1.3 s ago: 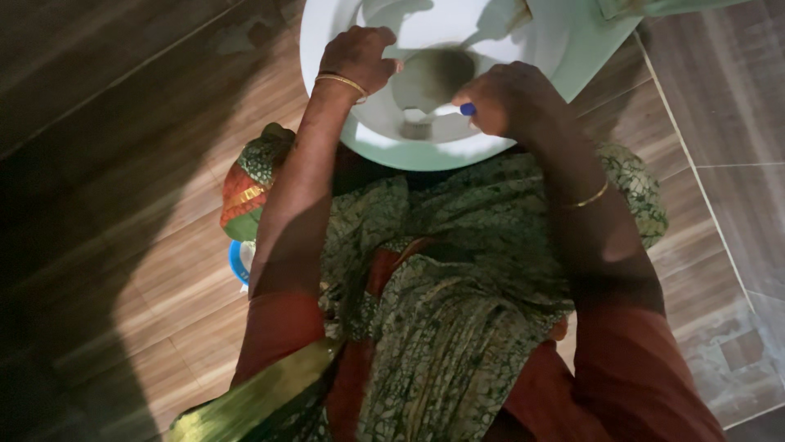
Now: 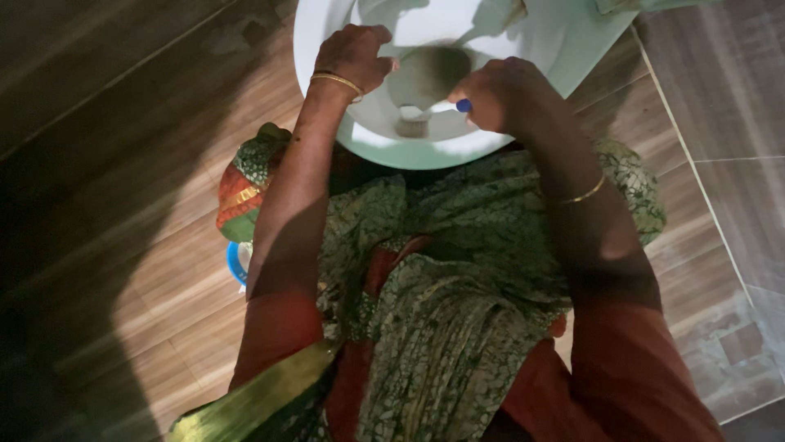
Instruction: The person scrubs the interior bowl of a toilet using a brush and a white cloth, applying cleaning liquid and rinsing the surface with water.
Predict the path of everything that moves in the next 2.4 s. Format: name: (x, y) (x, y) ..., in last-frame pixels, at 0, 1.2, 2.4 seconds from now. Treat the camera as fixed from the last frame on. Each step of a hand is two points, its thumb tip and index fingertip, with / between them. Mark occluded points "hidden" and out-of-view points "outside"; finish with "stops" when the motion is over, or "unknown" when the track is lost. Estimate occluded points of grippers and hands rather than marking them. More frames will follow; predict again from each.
right hand: (473, 115)/(456, 104) (478, 120)/(458, 104) (490, 28)/(481, 17)

